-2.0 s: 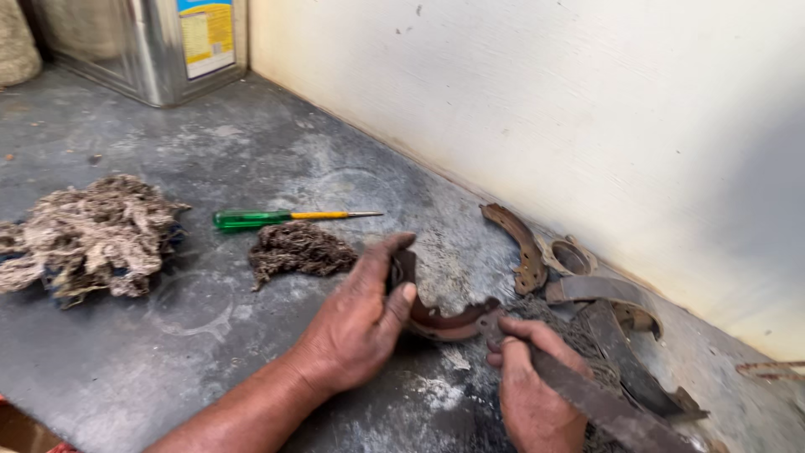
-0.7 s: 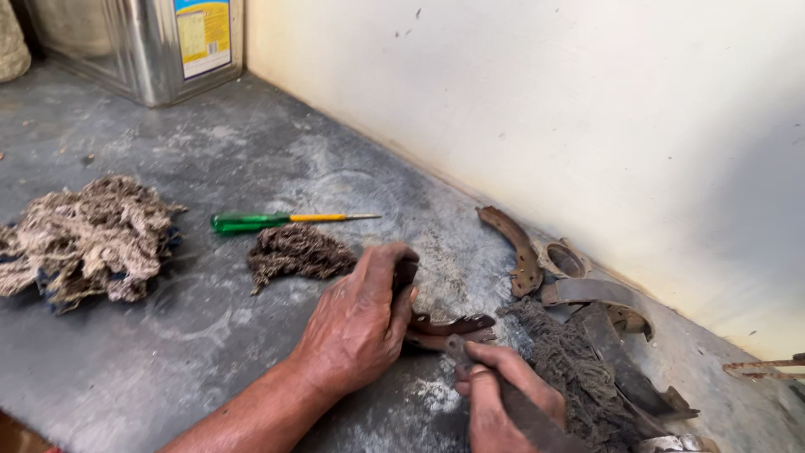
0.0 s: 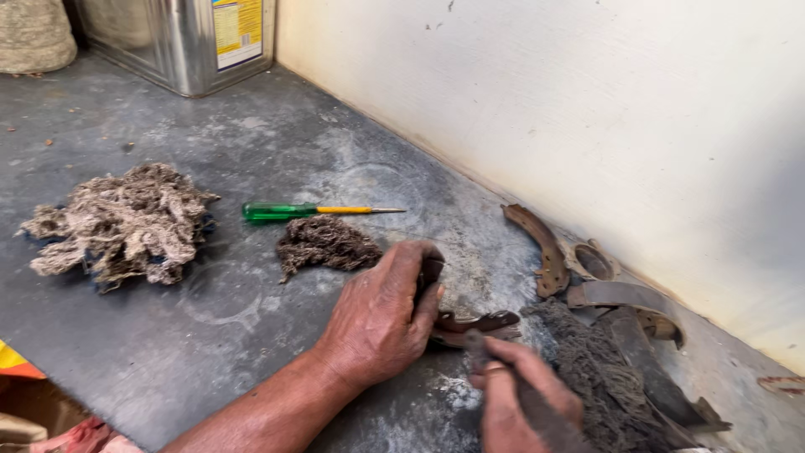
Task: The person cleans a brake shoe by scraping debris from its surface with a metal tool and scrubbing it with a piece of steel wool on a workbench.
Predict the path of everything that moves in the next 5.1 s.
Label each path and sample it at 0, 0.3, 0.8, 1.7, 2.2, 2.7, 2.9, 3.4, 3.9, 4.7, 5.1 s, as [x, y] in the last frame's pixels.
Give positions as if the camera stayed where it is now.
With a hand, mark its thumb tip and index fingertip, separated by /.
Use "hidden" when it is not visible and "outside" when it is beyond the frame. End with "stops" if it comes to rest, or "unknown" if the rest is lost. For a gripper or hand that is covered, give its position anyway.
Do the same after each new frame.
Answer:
rusty curved brake shoe: [443, 330] [441, 327] [443, 329] [442, 327] [428, 338] stops
flat metal scraper blade: [538, 409] [535, 408] [569, 409] [576, 416] [576, 409] [546, 412] stops
left hand: [439, 290]/[431, 255] [436, 284]/[424, 251] [435, 284]/[422, 251] [431, 285]/[420, 249] [430, 271]/[421, 240] [432, 268]/[421, 242] [428, 267]/[418, 240] [420, 261]/[408, 236] [422, 260]/[410, 235] [422, 264]/[412, 236] [427, 266]/[417, 237]
right hand: [496, 360]/[484, 348] [492, 356]/[484, 343] [528, 358]/[522, 339] [531, 356]/[516, 351] [524, 359]/[515, 332] [504, 360]/[500, 340] [505, 355]/[502, 341] [502, 353]/[497, 338] [503, 352]/[496, 338] [507, 350]/[506, 332] [492, 351]/[487, 330]

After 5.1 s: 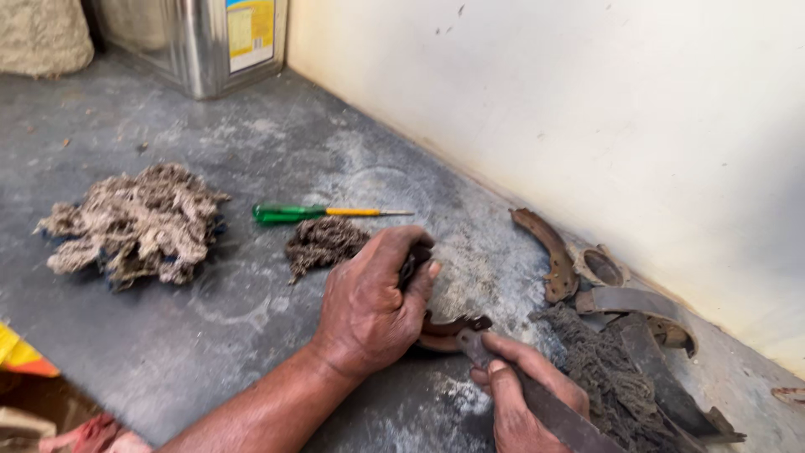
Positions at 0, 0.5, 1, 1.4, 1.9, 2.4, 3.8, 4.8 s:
rusty curved brake shoe: [431, 336] [427, 335] [426, 331] [428, 330] [431, 338] [441, 340] [412, 321] [410, 324]
flat metal scraper blade: [553, 409] [557, 413] [572, 413] [599, 409] [576, 406] [591, 411] [537, 394] [570, 390]
left hand: [434, 265]/[424, 236] [429, 261]/[417, 236] [428, 257]/[415, 234] [426, 254]/[411, 232] [437, 253]/[430, 222] [432, 255]/[426, 226] [393, 233]/[385, 226] [390, 237]/[380, 233]
right hand: [498, 352]/[493, 331] [502, 357]/[495, 338] [510, 357]/[499, 343] [558, 360]/[549, 348] [521, 349]/[510, 335] [519, 343]/[509, 333] [498, 348]/[498, 326] [531, 341]/[527, 325]

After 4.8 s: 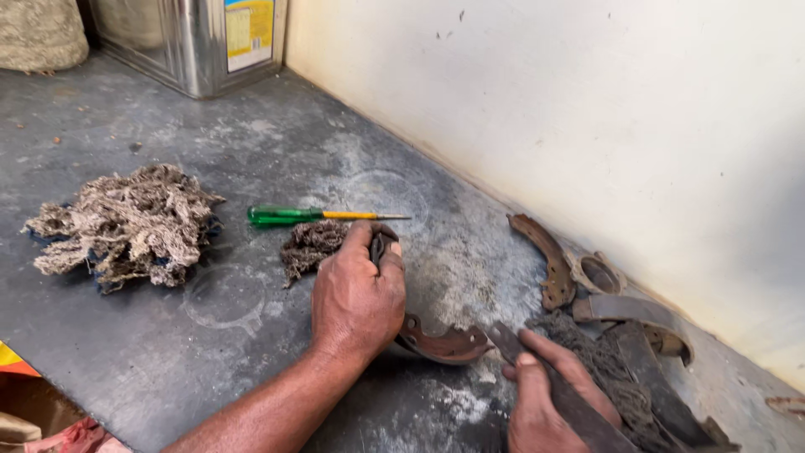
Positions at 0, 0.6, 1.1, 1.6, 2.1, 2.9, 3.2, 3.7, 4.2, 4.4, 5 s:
rusty curved brake shoe: [411, 335] [413, 338] [393, 338] [394, 337] [394, 337] [388, 343] [383, 346] [390, 342] [393, 338] [394, 343] [387, 348]
flat metal scraper blade: [572, 405] [584, 409] [595, 407] [578, 398] [560, 415] [534, 422] [516, 423] [549, 420] [561, 419] [604, 420] [589, 415]
left hand: [393, 246]/[383, 242] [394, 253]/[383, 246] [406, 252]/[387, 216] [402, 243]/[397, 226] [397, 243]/[395, 232] [395, 245]/[390, 230] [389, 248]/[384, 235] [392, 246]/[389, 229] [402, 245]/[400, 227] [409, 243]/[405, 220] [421, 248]/[415, 230]
right hand: [533, 354]/[529, 337] [539, 355]/[536, 336] [518, 351]/[511, 338] [516, 351]/[510, 338] [484, 367]/[477, 358] [455, 369]/[444, 361] [460, 376]/[458, 366] [483, 368]/[474, 360] [465, 363]/[463, 358] [489, 355]/[480, 347] [516, 383]/[515, 365]

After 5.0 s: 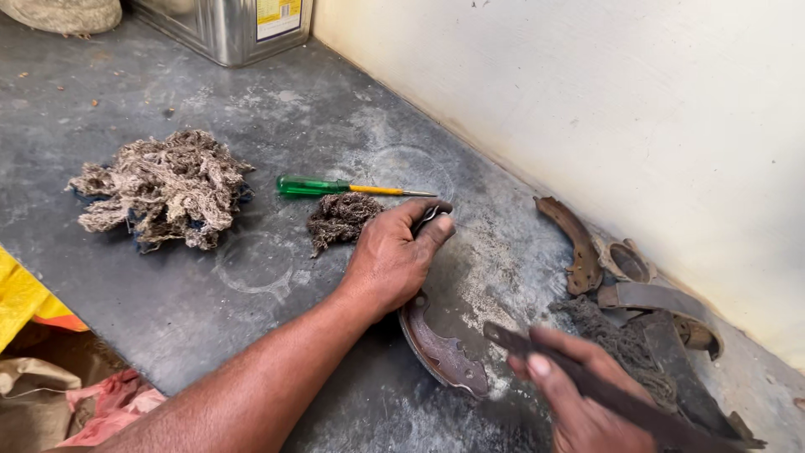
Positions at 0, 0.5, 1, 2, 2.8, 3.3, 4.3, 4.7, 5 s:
flat metal scraper blade: [616, 396] [550, 422] [540, 432] [513, 428] [613, 421] [592, 406] [610, 377] [533, 429] [506, 407]
left hand: [454, 220]/[446, 203] [454, 247]/[445, 203] [447, 258]/[446, 219] [446, 266]/[442, 227] [448, 255]/[446, 215] [444, 255]/[441, 222] [446, 252]/[440, 223] [442, 249]/[438, 211] [436, 252]/[436, 216]
right hand: [541, 361]/[540, 344] [524, 399]/[525, 378] [511, 412]/[514, 392] [509, 425]/[510, 390] [589, 405]/[579, 375] [565, 385]/[578, 324] [602, 365]/[628, 305] [515, 401]/[511, 378] [498, 395]/[508, 385]

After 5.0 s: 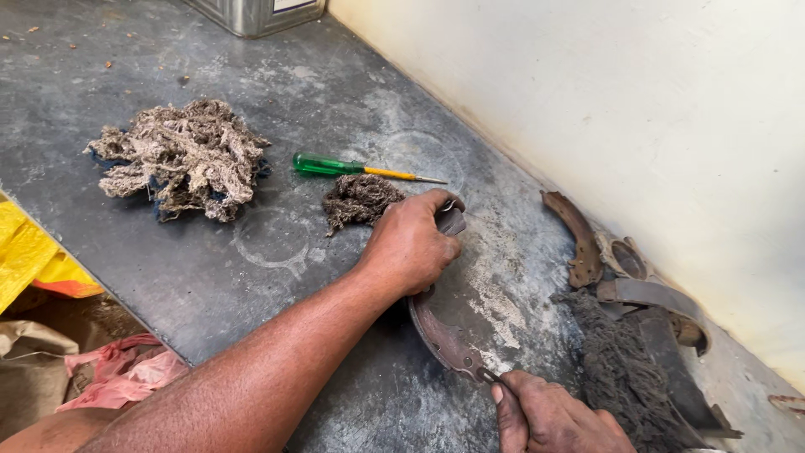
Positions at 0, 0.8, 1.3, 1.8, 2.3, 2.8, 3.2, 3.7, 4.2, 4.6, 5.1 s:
flat metal scraper blade: [509, 396] [512, 386] [508, 391] [483, 386] [636, 401] [648, 434] [662, 445] [657, 432] [636, 414] [609, 350] [610, 332]
left hand: [453, 243]/[454, 207] [462, 255]/[460, 220] [467, 249]/[460, 216] [458, 251]/[456, 217] [459, 247]/[456, 207] [456, 253]/[454, 224] [465, 249]/[465, 212] [458, 249]/[454, 217] [458, 248]/[447, 219] [463, 259]/[464, 228] [468, 258]/[466, 225]
right hand: [502, 384]/[512, 376] [509, 395]/[523, 375] [497, 388]/[512, 373] [481, 388]/[479, 364] [480, 381]/[480, 366] [479, 383]/[483, 369] [485, 389]/[490, 368] [497, 387]/[497, 369] [489, 379]/[487, 356] [465, 354]/[465, 341] [451, 340]/[447, 332]

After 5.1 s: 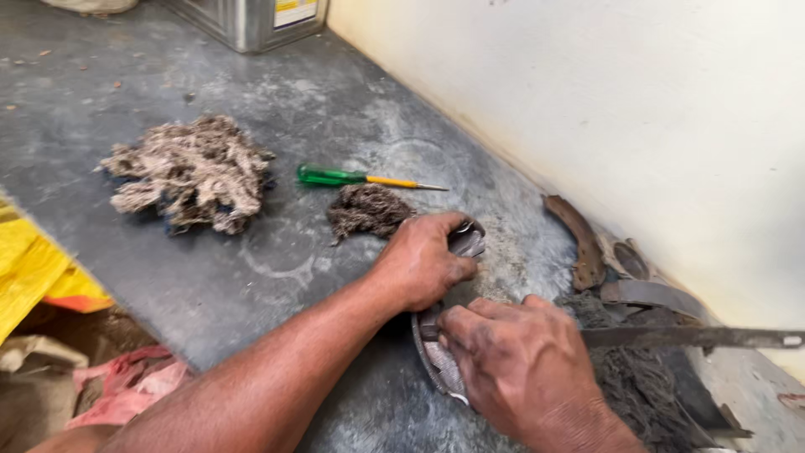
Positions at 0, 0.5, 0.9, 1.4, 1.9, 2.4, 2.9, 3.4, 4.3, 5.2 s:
rusty curved brake shoe: [425, 322] [426, 333] [422, 327] [418, 323] [424, 318] [425, 320] [426, 325] [422, 315] [440, 302] [454, 340]
flat metal scraper blade: [616, 337] [596, 319] [586, 332] [620, 358] [631, 370] [643, 382] [633, 373] [523, 370] hidden [538, 352]
left hand: [474, 267]/[472, 234] [491, 236]/[471, 226] [473, 223]/[474, 236] [476, 222]/[474, 223] [477, 221]/[474, 229] [480, 226]/[478, 230] [482, 233]/[478, 236] [458, 204]/[450, 207] [432, 202]/[434, 215] [492, 353]/[466, 359]
right hand: [460, 348]/[456, 339] [450, 342]/[448, 336] [452, 324]/[452, 323] [463, 369]/[462, 370] [469, 388]/[470, 386] [465, 396]/[477, 392] [485, 369]/[484, 365] [514, 374]/[518, 368] [466, 402]/[462, 357] [549, 365]/[557, 328]

